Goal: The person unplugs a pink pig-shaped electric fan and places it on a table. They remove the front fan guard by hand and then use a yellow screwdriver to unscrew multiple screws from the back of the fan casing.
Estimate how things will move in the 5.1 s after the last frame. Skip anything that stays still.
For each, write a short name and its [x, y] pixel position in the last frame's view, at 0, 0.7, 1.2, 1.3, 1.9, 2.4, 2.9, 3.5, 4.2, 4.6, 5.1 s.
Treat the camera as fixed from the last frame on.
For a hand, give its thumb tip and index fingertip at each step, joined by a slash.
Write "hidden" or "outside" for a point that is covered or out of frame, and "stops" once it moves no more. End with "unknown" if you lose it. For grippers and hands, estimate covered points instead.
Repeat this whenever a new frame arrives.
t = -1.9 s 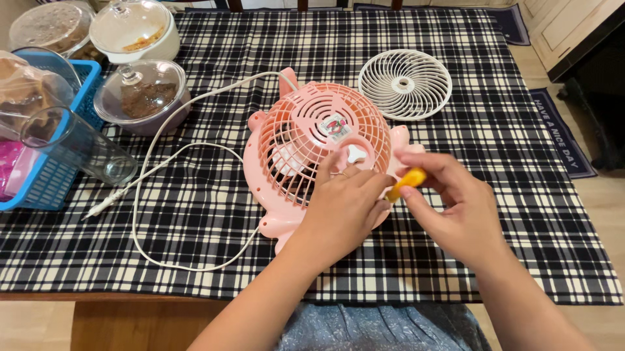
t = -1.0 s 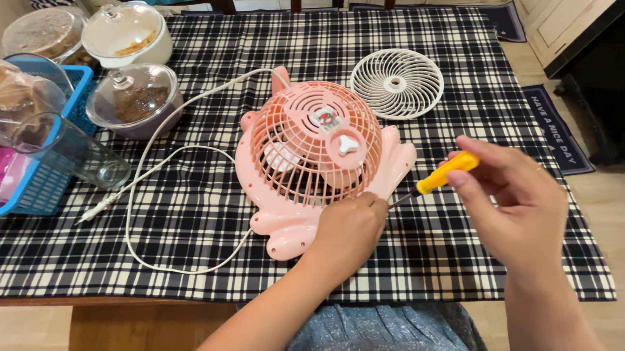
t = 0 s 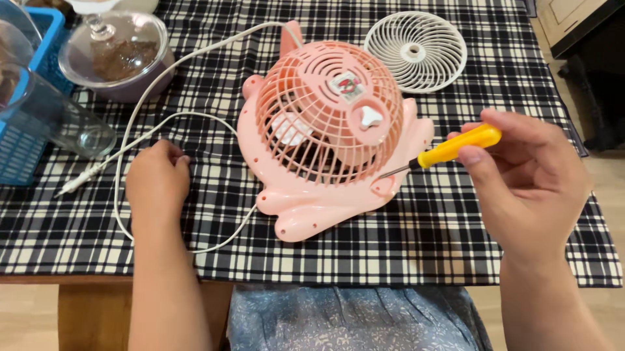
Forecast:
pink pig-shaped electric fan: [330, 127] [349, 124] [356, 119] [349, 123] stops
yellow screwdriver: [444, 152] [397, 202] [405, 209] [405, 209] [415, 220] [409, 222] [409, 215] [406, 217] [403, 215] [401, 214] [406, 213]
left hand: [186, 159]/[176, 156] [345, 208]/[295, 144] [347, 207]/[317, 166] [355, 210]/[344, 188] [379, 230]/[403, 204] [409, 240]/[414, 213] [414, 235]/[409, 212] [412, 236]/[410, 210] [396, 234]/[411, 209] [401, 231]/[405, 204] [405, 234]/[404, 207]
right hand: [468, 148]/[492, 114] [417, 206]/[422, 173] [419, 214]/[426, 186] [419, 214]/[423, 186] [435, 226]/[438, 200] [428, 231]/[444, 206] [415, 223]/[428, 193] [421, 223]/[428, 199] [429, 226]/[414, 194] [421, 222]/[421, 195] [414, 219]/[426, 189]

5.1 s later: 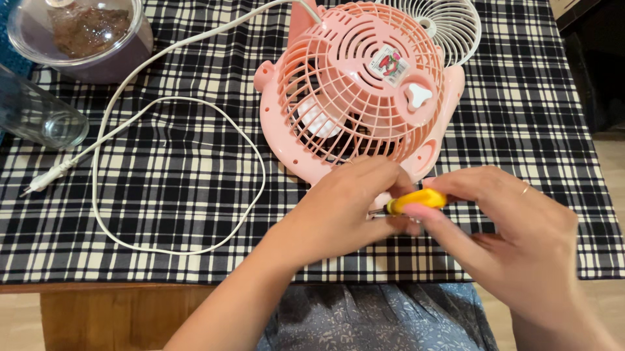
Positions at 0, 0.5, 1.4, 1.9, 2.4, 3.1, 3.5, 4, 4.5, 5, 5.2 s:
yellow screwdriver: [409, 203] [409, 200] [410, 207] [409, 203] [431, 197] [406, 199] [401, 203] [397, 214] [391, 202] [402, 197] [411, 197]
left hand: [406, 225]/[407, 196] [398, 223]/[404, 190] [382, 221]/[378, 212] [385, 219]/[375, 206] [364, 214]/[369, 202] [376, 216]/[385, 202] [379, 220]/[374, 205] [356, 216]/[367, 201] [358, 211]/[365, 201] [361, 211]/[364, 205] [364, 222]/[366, 205]
right hand: [418, 210]/[433, 176] [426, 204]/[431, 171] [430, 221]/[427, 184] [402, 224]/[409, 170] [430, 204]/[450, 159] [429, 209]/[422, 179] [412, 205]/[417, 174] [411, 218]/[411, 193] [409, 217]/[412, 186] [410, 206]/[431, 181] [422, 205]/[446, 180]

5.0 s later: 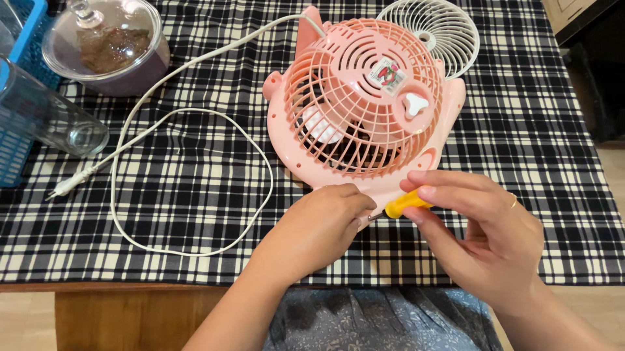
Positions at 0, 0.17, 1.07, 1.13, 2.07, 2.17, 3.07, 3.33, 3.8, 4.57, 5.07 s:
pink pig-shaped electric fan: [363, 110] [363, 110] [363, 110] [363, 110] [352, 103] [351, 103] [361, 104] [366, 105] [363, 106] [356, 107] [358, 114]
yellow screwdriver: [403, 205] [411, 204] [455, 192] [455, 191] [377, 216] [385, 220] [401, 211] [410, 214] [400, 218] [406, 220] [401, 230]
left hand: [366, 220]/[369, 214] [369, 231]/[371, 215] [195, 156]/[191, 148] [190, 151]/[186, 142] [337, 208]/[335, 189] [342, 207]/[339, 190] [412, 231]/[407, 206] [399, 233]/[407, 213] [395, 236]/[403, 219] [400, 238]/[406, 216] [398, 248]/[407, 225]
right hand: [411, 213]/[430, 189] [423, 212]/[444, 187] [480, 197]/[524, 180] [479, 197]/[523, 181] [381, 222]/[396, 203] [389, 229]/[404, 206] [413, 218]/[428, 197] [421, 220]/[430, 198] [414, 231]/[416, 211] [428, 243]/[421, 209] [426, 243]/[411, 208]

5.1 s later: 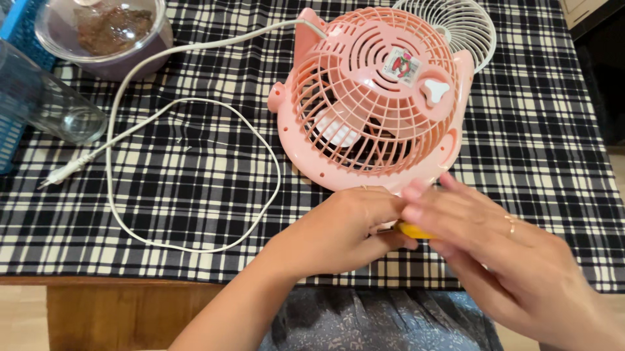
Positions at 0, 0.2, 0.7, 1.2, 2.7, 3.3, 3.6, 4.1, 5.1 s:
left hand: [405, 246]/[415, 223] [413, 241]/[408, 219] [414, 244]/[411, 216] [414, 249]/[410, 221] [398, 242]/[411, 213] [394, 240]/[406, 213] [391, 237]/[410, 217] [392, 240]/[405, 215] [382, 223]/[394, 212]
right hand: [437, 243]/[423, 207] [432, 233]/[436, 199] [423, 235]/[430, 198] [435, 245]/[430, 215] [433, 237]/[428, 201] [418, 235]/[428, 190] [425, 240]/[435, 202] [429, 248]/[439, 213] [423, 236]/[447, 205]

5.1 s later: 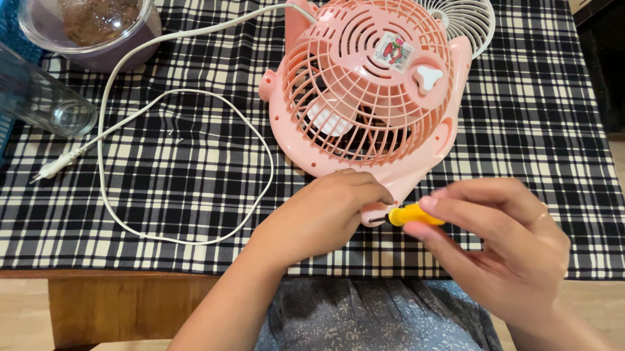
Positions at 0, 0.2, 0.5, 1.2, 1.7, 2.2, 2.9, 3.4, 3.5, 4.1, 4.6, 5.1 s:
yellow screwdriver: [407, 214] [413, 213] [431, 211] [461, 184] [387, 180] [419, 187] [411, 193] [415, 193] [408, 192] [410, 184] [414, 185] [413, 190]
left hand: [375, 216]/[387, 205] [365, 212]/[386, 201] [364, 221]/[383, 205] [180, 121]/[170, 111] [342, 202]/[344, 189] [385, 197]/[383, 189] [411, 210]/[419, 183] [417, 211]/[408, 189] [410, 210]/[404, 188] [412, 203]/[419, 171] [404, 198]/[425, 173] [414, 205]/[414, 185]
right hand: [415, 228]/[437, 196] [429, 227]/[450, 192] [456, 220]/[486, 187] [486, 197]/[537, 179] [402, 190]/[419, 163] [448, 195]/[447, 173] [430, 199]/[442, 183] [424, 200]/[435, 171] [431, 199]/[430, 169] [436, 190]/[434, 167] [432, 184]/[440, 162] [429, 193]/[445, 164]

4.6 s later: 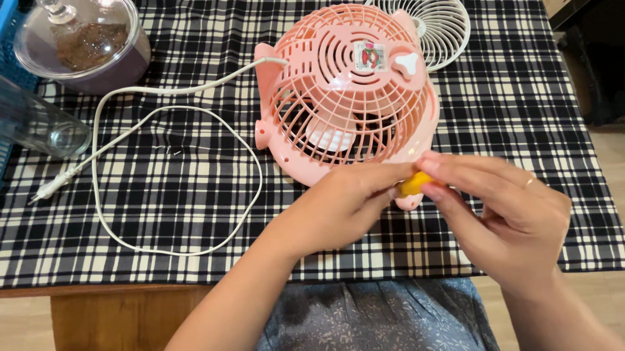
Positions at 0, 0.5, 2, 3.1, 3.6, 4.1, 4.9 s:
left hand: [402, 198]/[422, 172] [414, 204]/[413, 184] [410, 193]/[406, 169] [399, 202]/[404, 182] [388, 195]/[389, 182] [398, 204]/[379, 194] [356, 192]/[380, 181]
right hand: [430, 183]/[437, 161] [427, 192]/[441, 163] [418, 189]/[422, 159] [423, 184]/[429, 153] [416, 195]/[426, 158] [419, 185]/[443, 157] [415, 179]/[422, 143]

